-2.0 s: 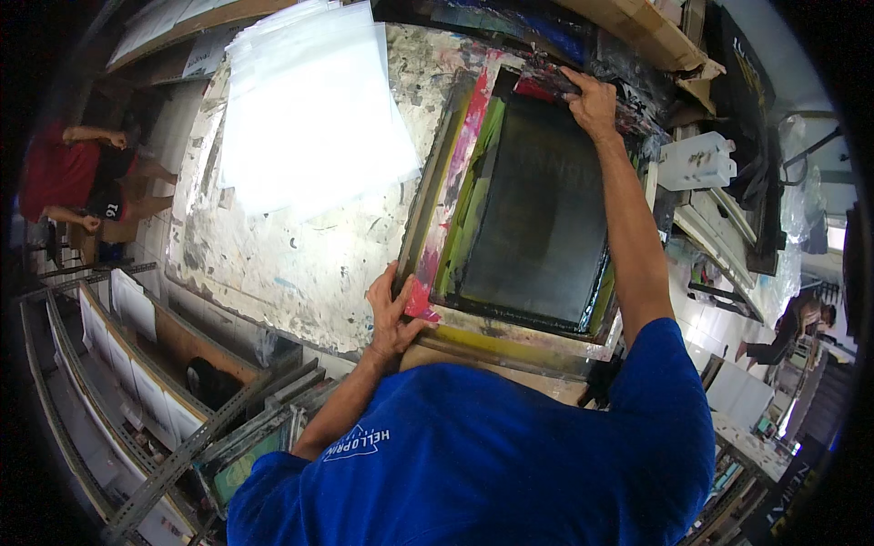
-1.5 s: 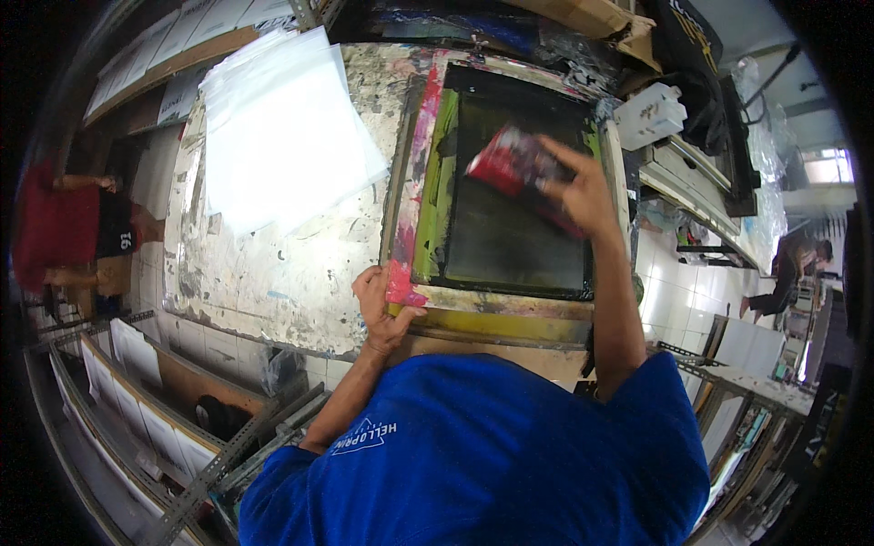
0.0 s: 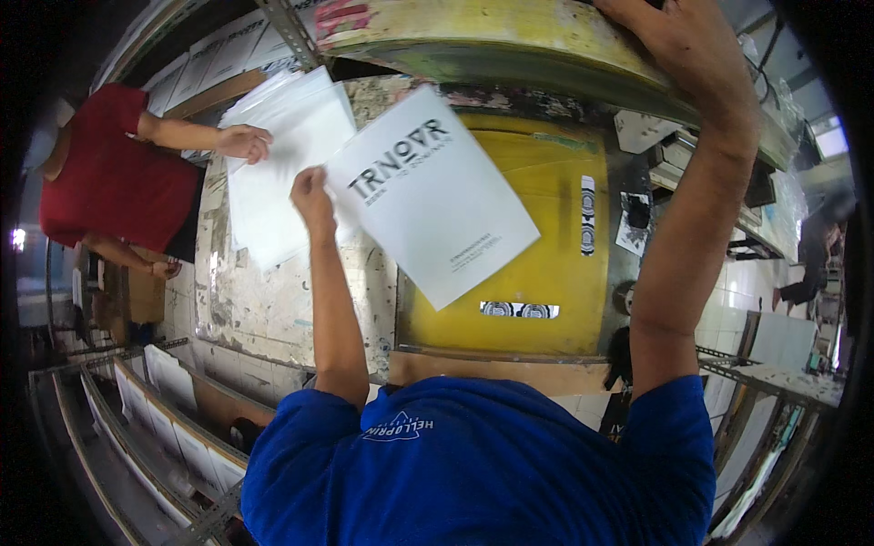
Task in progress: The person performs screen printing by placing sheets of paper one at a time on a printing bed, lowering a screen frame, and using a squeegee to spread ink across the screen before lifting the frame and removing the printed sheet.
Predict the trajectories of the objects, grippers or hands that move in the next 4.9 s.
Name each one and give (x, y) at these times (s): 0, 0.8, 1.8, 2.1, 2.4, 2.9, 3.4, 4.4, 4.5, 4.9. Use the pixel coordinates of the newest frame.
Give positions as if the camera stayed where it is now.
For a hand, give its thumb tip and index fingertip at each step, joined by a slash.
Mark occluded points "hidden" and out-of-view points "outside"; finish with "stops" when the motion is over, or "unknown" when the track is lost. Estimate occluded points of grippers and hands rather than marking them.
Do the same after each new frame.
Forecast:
wooden screen printing frame: (533, 48) (529, 47) (562, 74) (569, 81) (559, 81) (519, 197) (517, 204) (509, 202) (512, 210) (518, 208)
red ink-stained squeegee: hidden hidden hidden hidden hidden (524, 210) (521, 286) (519, 95) (525, 95) (530, 227)
white sheet: (432, 195) (245, 253) (245, 253) hidden hidden hidden hidden hidden hidden hidden
white sheet: (294, 171) (296, 176) (517, 205) (522, 218) (520, 217) (506, 298) stops
left hand: (320, 171)/(320, 170) (377, 199)/(369, 190) (528, 253)/(533, 216) (533, 269)/(538, 233) (533, 269)/(539, 234) (449, 282)/(372, 215) (443, 325)/(415, 289) (447, 336)/(415, 297) (447, 337)/(417, 298) (443, 327)/(404, 287)
right hand: outside (596, 3)/outside outside outside outside (574, 229)/(555, 177) (517, 294)/(501, 254) (521, 104)/(505, 75) (526, 103)/(515, 73) (546, 234)/(535, 184)

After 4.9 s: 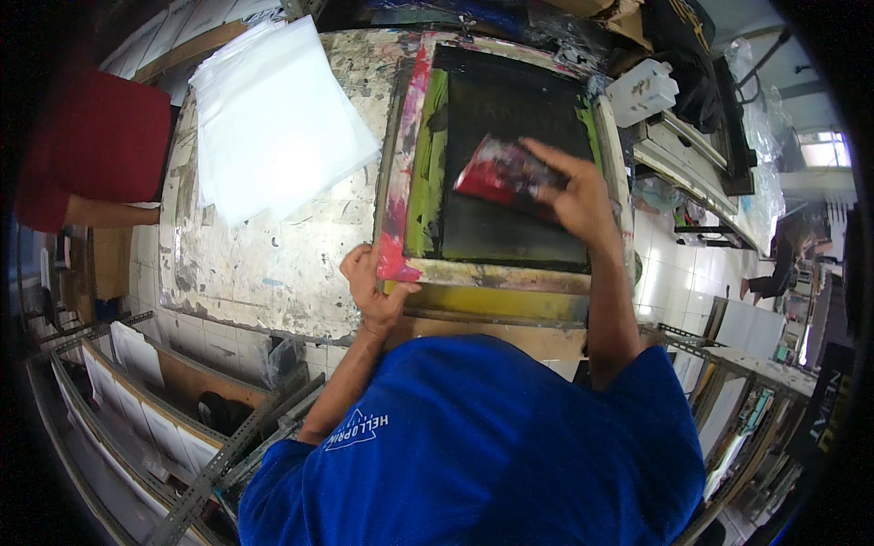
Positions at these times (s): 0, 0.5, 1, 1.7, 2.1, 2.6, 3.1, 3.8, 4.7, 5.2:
wooden screen printing frame: (505, 164) (555, 86) (580, 34) (580, 25) (570, 22) (566, 17) (552, 11) (568, 27) (566, 23) (574, 27)
white sheet: (506, 243) (506, 243) (500, 181) (495, 164) (326, 177) (272, 217) (272, 217) (272, 217) hidden hidden
white sheet: (283, 123) (283, 123) (283, 123) (283, 123) (283, 123) (283, 123) (273, 116) (307, 144) (302, 146) (421, 171)
left hand: (423, 283)/(383, 240) (382, 99)/(354, 72) (453, 100)/(444, 90) (399, 83)/(397, 82) (223, 197)/(223, 196) (310, 139)/(291, 129) (353, 126)/(350, 126) (366, 168)/(350, 144) (323, 151)/(320, 150) (448, 214)/(438, 183)
right hand: (535, 190)/(527, 139) (620, 54)/outside outside outside outside outside outside outside outside outside

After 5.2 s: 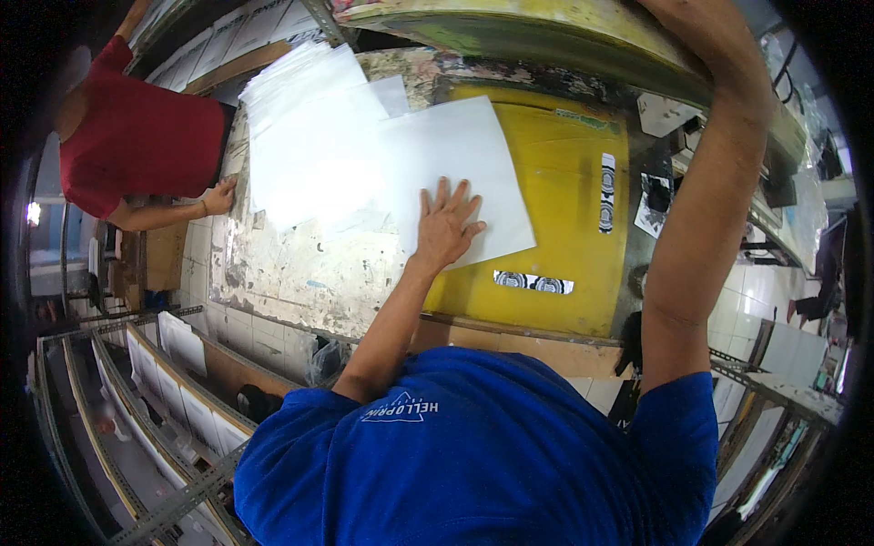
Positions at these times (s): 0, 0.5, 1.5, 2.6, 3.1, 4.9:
wooden screen printing frame: (567, 34) (576, 43) (530, 167) (528, 183) (534, 178) hidden
red ink-stained squeegee: hidden hidden (543, 196) (549, 93) (547, 117) hidden
white sheet: (457, 184) (539, 185) (515, 271) hidden hidden (534, 173)
left hand: (486, 227)/(477, 197) (548, 246)/(558, 212) (452, 258)/(388, 188) (457, 301)/(431, 264) (459, 300)/(431, 260) (421, 112)/(417, 112)
right hand: outside outside (559, 211)/(545, 159) (544, 104)/(529, 67) (548, 122)/(528, 98) unknown

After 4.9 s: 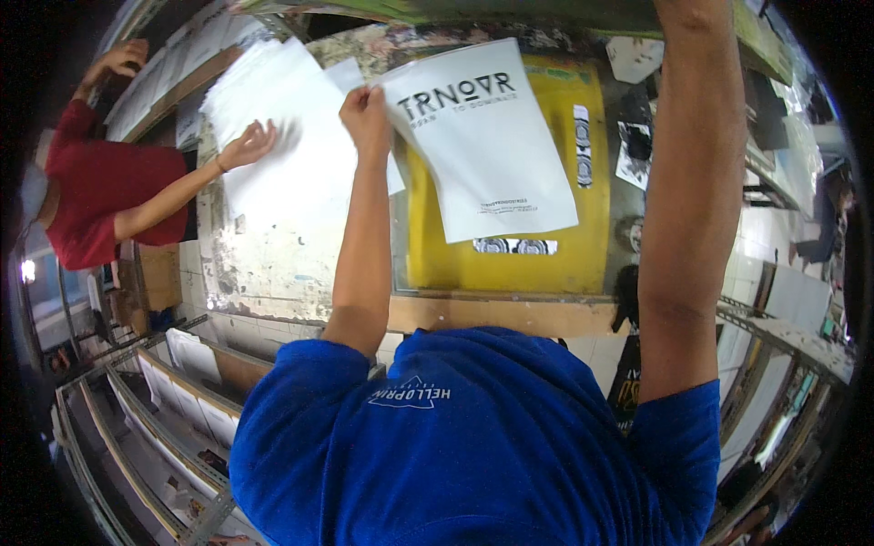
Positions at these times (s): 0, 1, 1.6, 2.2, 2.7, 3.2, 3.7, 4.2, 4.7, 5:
wooden screen printing frame: hidden outside outside (499, 18) (498, 143) (499, 136) (497, 140) (501, 141) (531, 94) (537, 78)
red ink-stained squeegee: hidden hidden hidden hidden (498, 226) (509, 160) (496, 39) (502, 19) stops
white sheet: (485, 141) (190, 218) (190, 218) (190, 218) hidden hidden hidden hidden hidden hidden
white sheet: (335, 136) (354, 141) (507, 143) (509, 153) hidden hidden hidden hidden (509, 203) (515, 163)
left hand: (374, 93)/(370, 93) (419, 191)/(416, 171) (553, 227)/(567, 212) (557, 232)/(566, 199) (433, 259)/(400, 227) (439, 269)/(410, 237) (440, 278)/(408, 245) (432, 271)/(398, 242) (428, 170)/(410, 164) (460, 181)/(450, 181)

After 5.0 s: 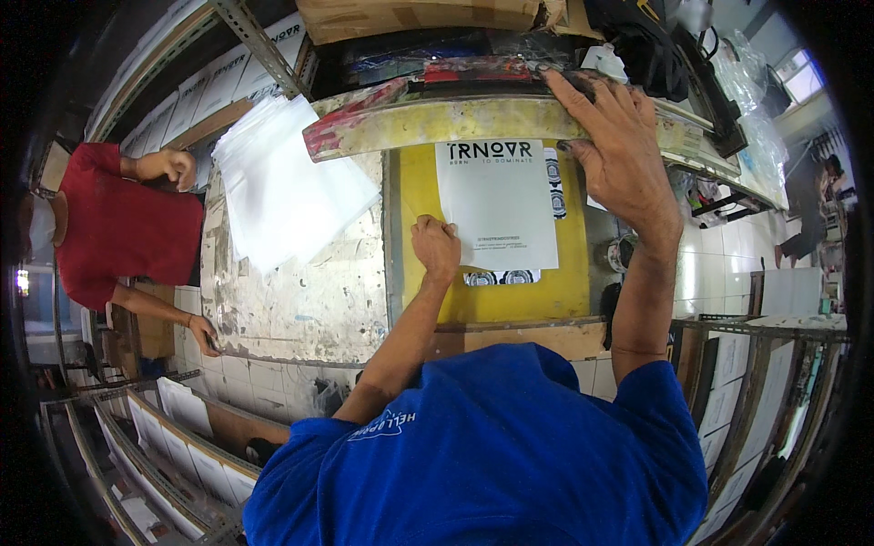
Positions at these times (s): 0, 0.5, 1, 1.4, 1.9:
wooden screen printing frame: (505, 109) (498, 128) (513, 178) (496, 190) (495, 192)
white sheet: (497, 195) (420, 217) (335, 230) stops
left hand: (450, 226)/(442, 227) (352, 223)/(343, 203) (367, 285)/(334, 251) (409, 304)/(390, 279) (415, 306)/(393, 283)
right hand: (583, 139)/(551, 73) (572, 167)/(548, 101) (536, 277)/(524, 240) (616, 182)/(619, 162) (632, 84)/(637, 72)

